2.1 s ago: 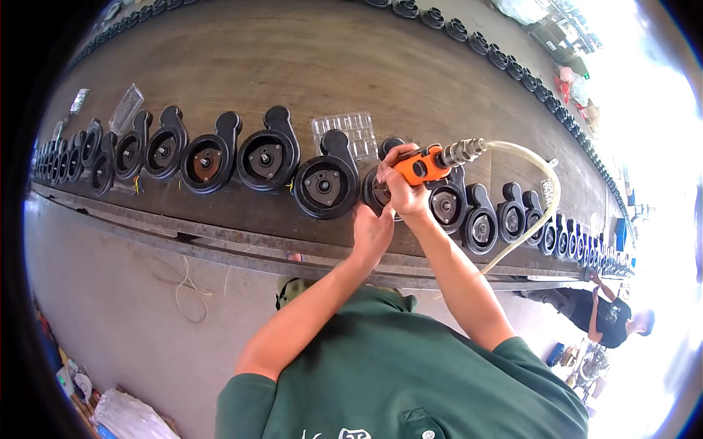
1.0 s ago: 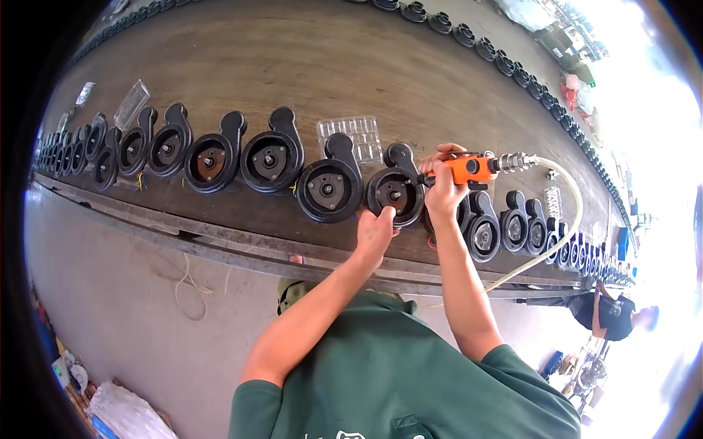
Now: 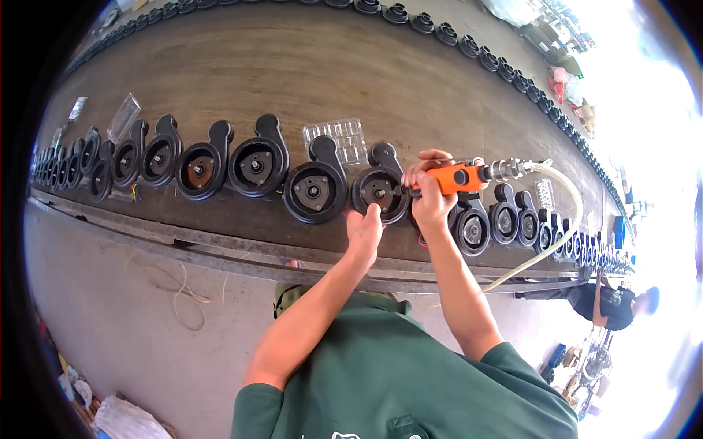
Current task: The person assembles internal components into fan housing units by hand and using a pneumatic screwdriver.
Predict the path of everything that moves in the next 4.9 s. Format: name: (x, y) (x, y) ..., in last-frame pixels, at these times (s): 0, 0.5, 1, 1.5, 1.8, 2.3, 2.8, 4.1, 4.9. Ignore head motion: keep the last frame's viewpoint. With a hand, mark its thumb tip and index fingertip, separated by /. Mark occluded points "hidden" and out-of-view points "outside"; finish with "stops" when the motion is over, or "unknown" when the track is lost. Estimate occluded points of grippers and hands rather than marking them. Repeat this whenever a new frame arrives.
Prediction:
orange pneumatic screwdriver: (455, 179) (448, 196) (432, 202) (425, 178) (517, 241) (515, 259) (494, 218) (493, 194) (492, 189)
black fan housing: (450, 217) (450, 217) (450, 217) (450, 217) (449, 211) (443, 210) (440, 211) (433, 210) (432, 210)
left hand: (376, 206)/(379, 201) (375, 206)/(379, 203) (375, 205)/(376, 209) (395, 259)/(395, 259) (410, 210)/(422, 197) (410, 215)/(427, 191) (415, 219)/(421, 193) (414, 218)/(415, 199) (414, 217)/(414, 200)
right hand: (418, 175)/(421, 156) (414, 191)/(418, 176) (395, 197)/(400, 188) (406, 178)/(413, 171) (489, 219)/(501, 207) (499, 241)/(505, 231) (472, 205)/(481, 194) (469, 185)/(472, 180) (468, 181)/(472, 173)

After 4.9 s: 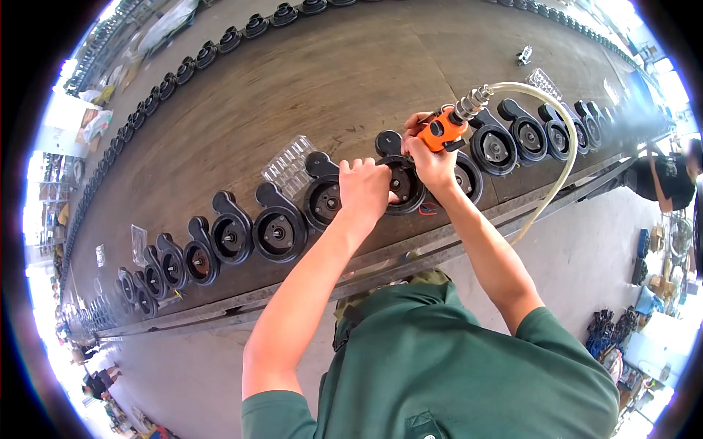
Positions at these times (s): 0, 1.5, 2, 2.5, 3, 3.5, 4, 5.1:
orange pneumatic screwdriver: (442, 130) (459, 156) (458, 160) (442, 168) (451, 133) (449, 136) (435, 130) (424, 138)
left hand: (390, 197)/(381, 181) (392, 196)/(380, 182) (392, 197)/(381, 180) (393, 194)/(383, 180) (410, 213)/(397, 211) (396, 197)/(402, 196) (396, 194)/(404, 199) (395, 194)/(400, 209)
right hand: (409, 138)/(407, 127) (421, 163)/(420, 148) (423, 168)/(422, 154) (408, 176)/(407, 162) (418, 139)/(416, 124) (415, 144)/(413, 130) (401, 143)/(402, 136) (390, 153)/(384, 137)

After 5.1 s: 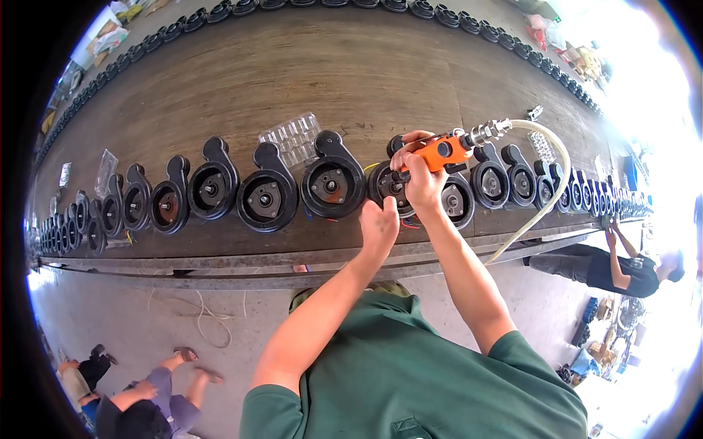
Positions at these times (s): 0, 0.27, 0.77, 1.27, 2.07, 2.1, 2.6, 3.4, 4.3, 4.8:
orange pneumatic screwdriver: (443, 153) (432, 164) (436, 167) (428, 165) (422, 152) (422, 152) (420, 146) (465, 190) (447, 202) (420, 210)
black fan housing: (392, 188) (388, 187) (388, 184) (390, 184) (385, 182) (385, 181) (383, 182) (393, 186) (389, 188) (322, 177)
left hand: (387, 198)/(386, 214) (388, 198)/(386, 212) (398, 198)/(391, 207) (394, 198)/(389, 206) (389, 193)/(387, 208) (389, 193)/(387, 207) (387, 192)/(387, 207) (385, 195)/(386, 203) (383, 198)/(381, 207) (382, 200)/(386, 195)
right hand: (406, 156)/(406, 139) (395, 165)/(395, 150) (400, 160)/(408, 150) (392, 160)/(397, 150) (389, 154)/(394, 149) (389, 154)/(393, 149) (387, 151)/(388, 143) (429, 182)/(434, 168) (409, 194)/(415, 186) (398, 193)/(414, 183)

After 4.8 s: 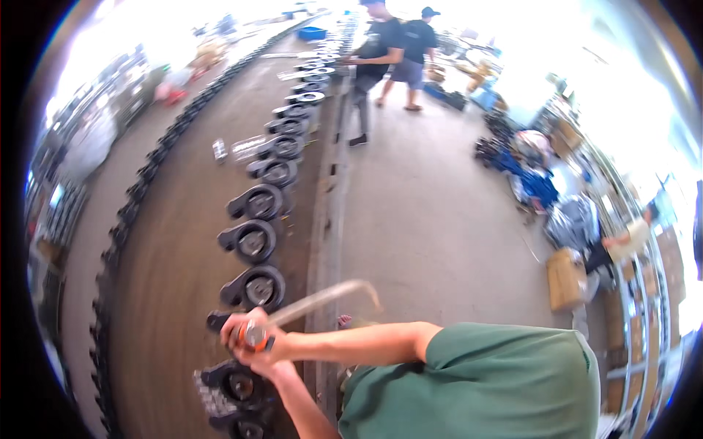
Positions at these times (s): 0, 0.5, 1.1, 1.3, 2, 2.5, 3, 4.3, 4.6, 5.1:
orange pneumatic screwdriver: (254, 337) (270, 247) (277, 207) (273, 208) (272, 210) (255, 233) (236, 234) (247, 235) (249, 232) (253, 236)
black fan housing: (241, 384) (242, 366) (244, 338) stops
black fan housing: (223, 323) (238, 298) (255, 273) (252, 273) (254, 277) (257, 281) stops
left hand: (264, 339)/(262, 333) (246, 362)/(248, 358) (263, 298)/(248, 299) (268, 299)/(253, 299) (280, 299)/(254, 295) (280, 297)/(254, 300) (280, 300)/(262, 304) stops
right hand: (239, 353)/(231, 340) (264, 257)/(257, 251) (261, 228)/(254, 223) (259, 230)/(251, 226) (261, 235)/(251, 229) (246, 260)/(236, 253) (231, 263)/(221, 256) (245, 264)/(233, 260) (247, 261)/(236, 256) (252, 264)/(239, 260)

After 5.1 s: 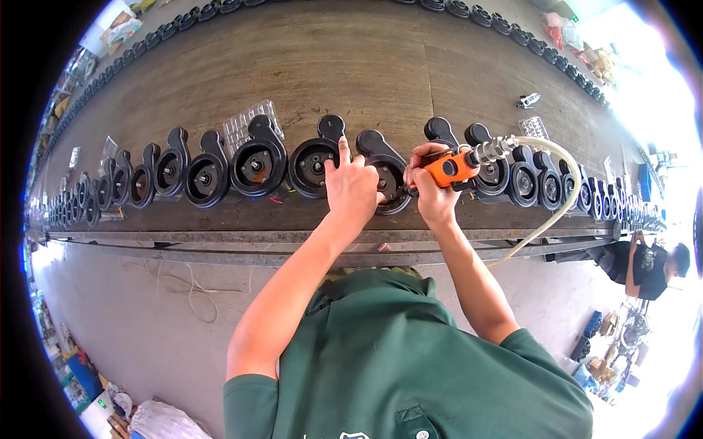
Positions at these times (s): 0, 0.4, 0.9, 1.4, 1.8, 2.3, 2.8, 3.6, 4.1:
orange pneumatic screwdriver: (450, 168) (444, 173) (441, 175) (437, 171) (425, 154) (411, 157) (402, 161) (445, 135) (425, 136)
left hand: (379, 198)/(369, 178) (380, 198)/(370, 177) (373, 201)/(355, 190) (374, 190)/(369, 196) (373, 191)/(369, 193) (375, 191)/(369, 189) (377, 190)/(366, 186) (373, 189)/(365, 190) (374, 190)/(367, 193)
right hand: (414, 169)/(416, 151) (409, 173)/(412, 157) (403, 177)/(404, 164) (400, 173)/(401, 157) (386, 157)/(388, 138) (374, 164)/(374, 149) (367, 168)/(366, 156) (413, 135)/(415, 118) (394, 143)/(394, 134)

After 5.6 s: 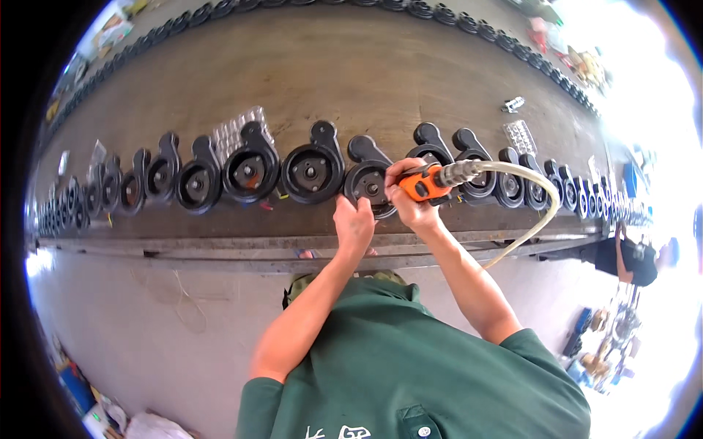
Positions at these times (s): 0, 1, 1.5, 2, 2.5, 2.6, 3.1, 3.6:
orange pneumatic screwdriver: (424, 183) (469, 336) (506, 255) (504, 259) (521, 275) (529, 269) (536, 207) (527, 183)
black fan housing: (371, 188) (378, 183) (437, 148) (449, 153) (413, 163) (404, 166) (353, 182) (353, 182)
left hand: (362, 196)/(355, 198) (371, 216)/(375, 186) (365, 197)/(360, 180) (381, 169)/(370, 163) (389, 169)/(383, 159) (395, 168)/(395, 157) (413, 174)/(420, 158) (418, 179)/(413, 158)
right hand: (391, 187)/(390, 173) (463, 315)/(470, 314) (501, 244)/(502, 242) (500, 247)/(500, 244) (511, 257)/(514, 254) (520, 257)/(523, 251) (520, 199)/(520, 185) (510, 173)/(508, 161)

